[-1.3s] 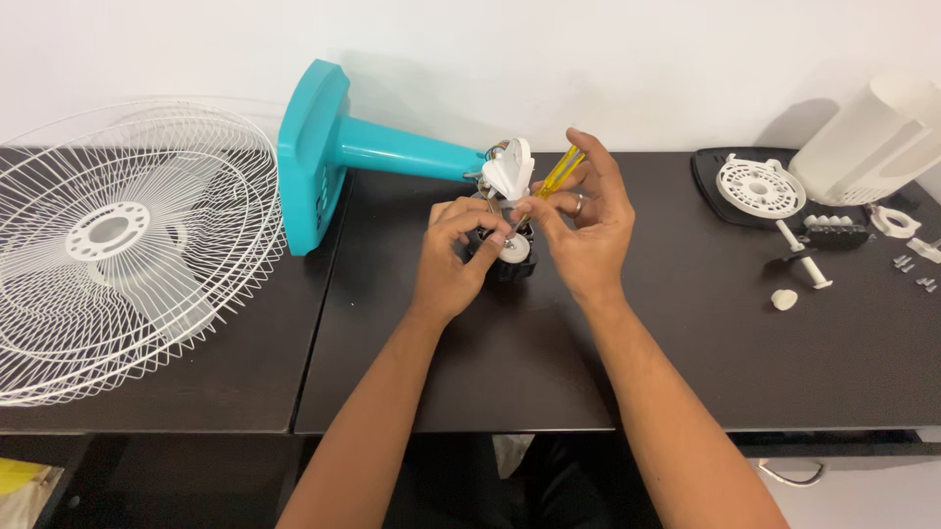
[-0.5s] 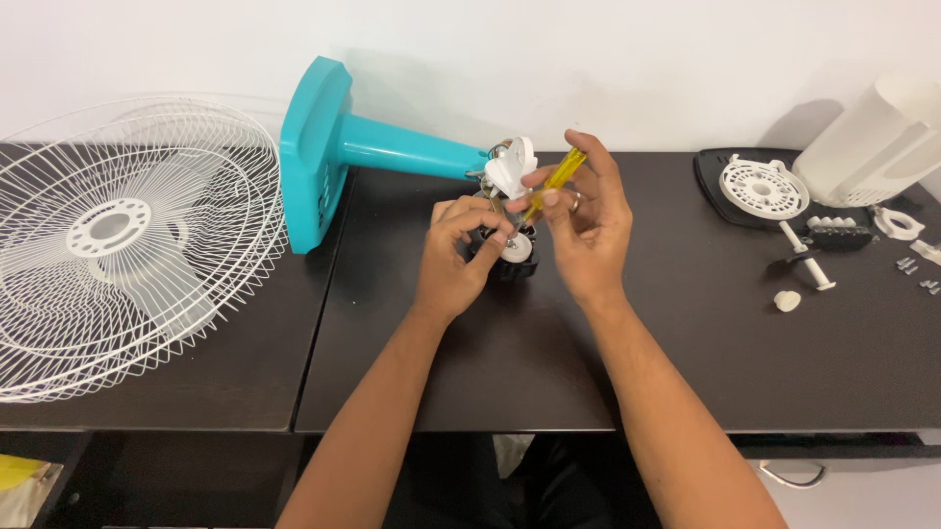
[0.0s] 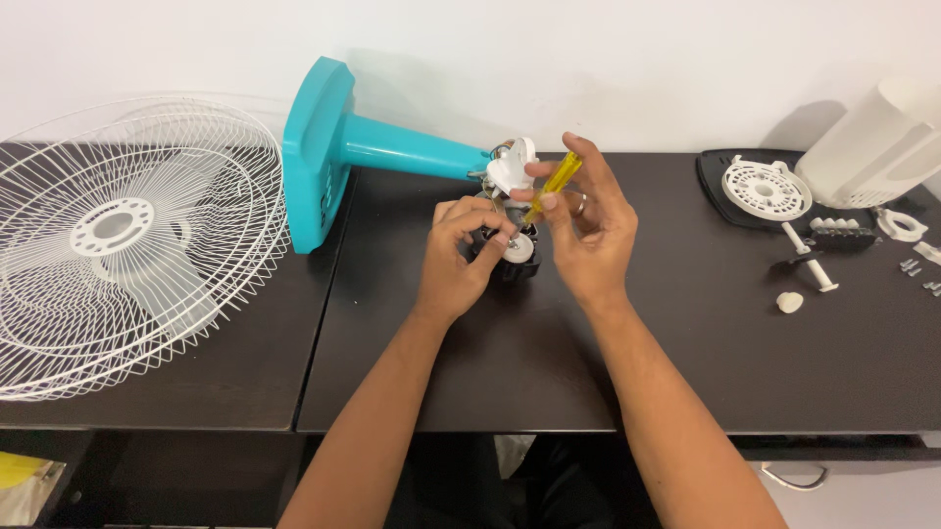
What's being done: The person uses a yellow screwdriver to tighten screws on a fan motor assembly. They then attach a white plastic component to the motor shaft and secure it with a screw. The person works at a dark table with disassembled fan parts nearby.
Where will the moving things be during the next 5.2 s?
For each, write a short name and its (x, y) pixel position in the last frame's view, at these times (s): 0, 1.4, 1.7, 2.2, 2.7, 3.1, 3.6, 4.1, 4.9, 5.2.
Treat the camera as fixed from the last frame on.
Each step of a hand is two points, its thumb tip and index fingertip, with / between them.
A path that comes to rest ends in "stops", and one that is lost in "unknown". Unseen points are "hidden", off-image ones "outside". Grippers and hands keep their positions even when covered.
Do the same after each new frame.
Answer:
right hand: (544, 192)/(569, 138) (533, 201)/(562, 143) (525, 197)/(565, 148) (527, 199)/(567, 143) (536, 196)/(564, 144) (514, 204)/(559, 141) (531, 199)/(559, 146) (518, 205)/(553, 145) (517, 205)/(560, 142) (538, 196)/(577, 130)

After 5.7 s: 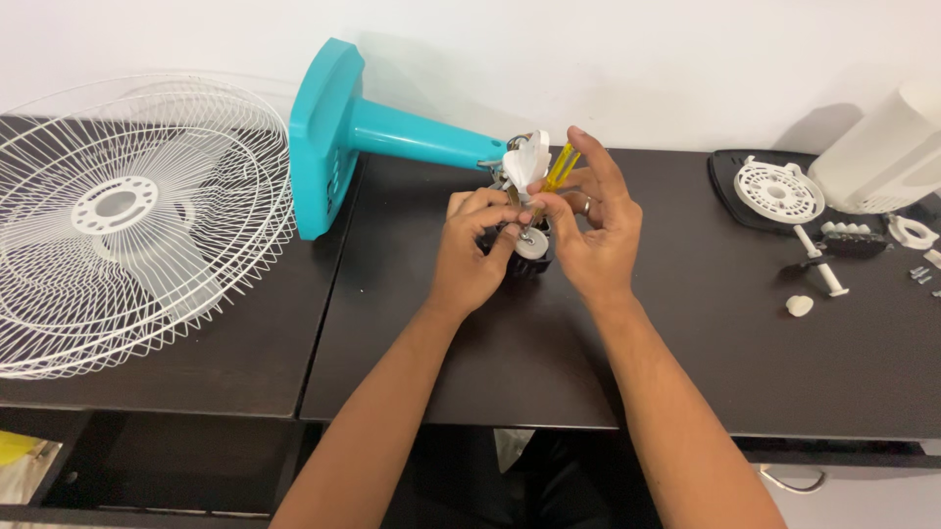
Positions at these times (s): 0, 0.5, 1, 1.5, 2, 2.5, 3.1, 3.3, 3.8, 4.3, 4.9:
yellow screwdriver: (556, 175) (561, 178) (566, 185) (571, 185) (612, 177) (611, 179) (604, 179) (601, 177) (576, 173) (559, 176) (570, 174)
left hand: (518, 228)/(527, 218) (513, 230)/(527, 217) (513, 228)/(529, 215) (509, 224)/(527, 212) (511, 229)/(523, 218) (526, 235)/(497, 202) (546, 261)/(515, 224) (547, 262)/(518, 225) (547, 266)/(519, 226) (545, 256)/(514, 236) (544, 253)/(510, 232)
right hand: (535, 194)/(575, 130) (539, 187)/(584, 132) (543, 187)/(591, 147) (548, 183)/(603, 146) (606, 162)/(668, 136) (599, 168)/(658, 140) (586, 176)/(641, 137) (580, 177)/(636, 135) (560, 185)/(599, 123) (539, 193)/(580, 127) (541, 185)/(564, 142)

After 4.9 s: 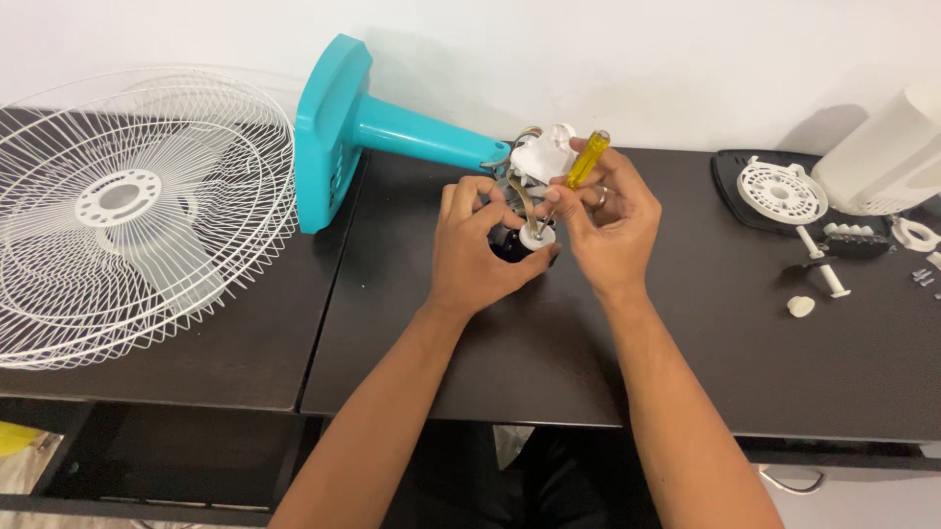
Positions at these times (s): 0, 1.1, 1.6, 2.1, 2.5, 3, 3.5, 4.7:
yellow screwdriver: (578, 172) (575, 171) (582, 170) (664, 174) (637, 180) (627, 201) (621, 216) (606, 232)
right hand: (548, 183)/(573, 139) (551, 187)/(552, 170) (553, 178)/(556, 164) (637, 168)/(651, 161) (617, 178)/(621, 178) (614, 171)/(622, 198) (609, 187)/(591, 199) (585, 189)/(573, 212)

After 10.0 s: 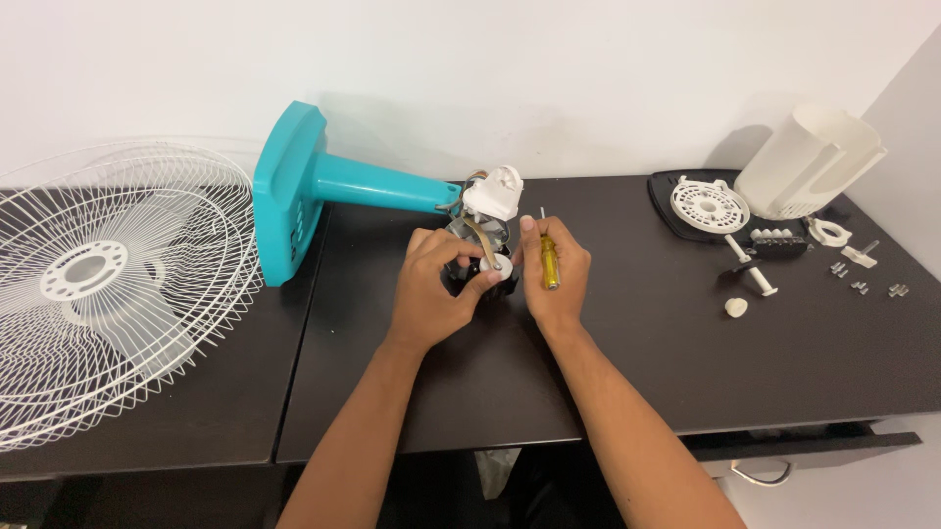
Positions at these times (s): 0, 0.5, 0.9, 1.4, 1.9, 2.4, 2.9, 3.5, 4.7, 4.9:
left hand: (501, 276)/(482, 257) (489, 262)/(477, 260) (499, 273)/(474, 278) (495, 271)/(474, 263) (496, 269)/(467, 260) (492, 271)/(470, 263) (508, 285)/(472, 264) (493, 276)/(470, 260) (489, 268)/(472, 252) (488, 267)/(472, 251)

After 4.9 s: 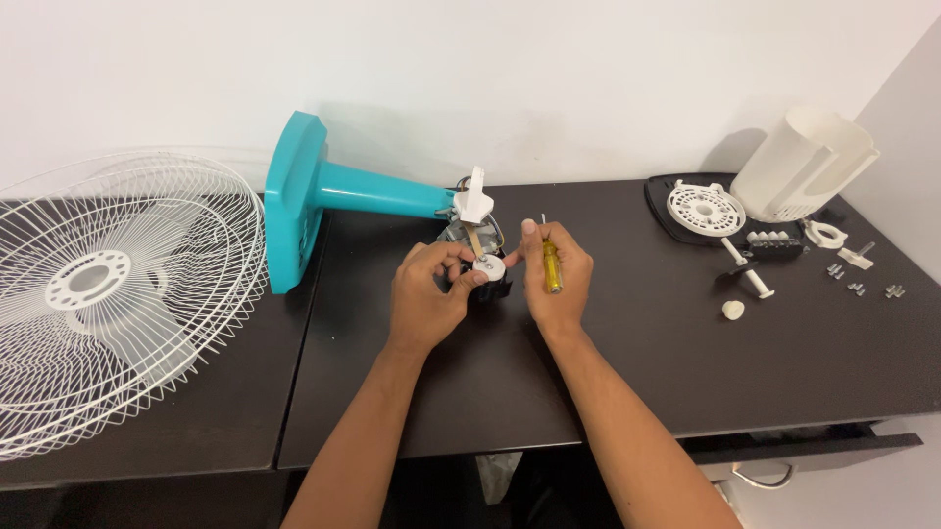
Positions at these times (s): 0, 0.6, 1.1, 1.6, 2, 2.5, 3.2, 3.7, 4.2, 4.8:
left hand: (487, 272)/(471, 256) (481, 272)/(474, 257) (487, 273)/(480, 256) (509, 293)/(479, 264) (494, 281)/(476, 260) (487, 271)/(476, 261) (500, 284)/(487, 257) (505, 290)/(478, 273) (511, 296)/(477, 273) (490, 274)/(480, 272)

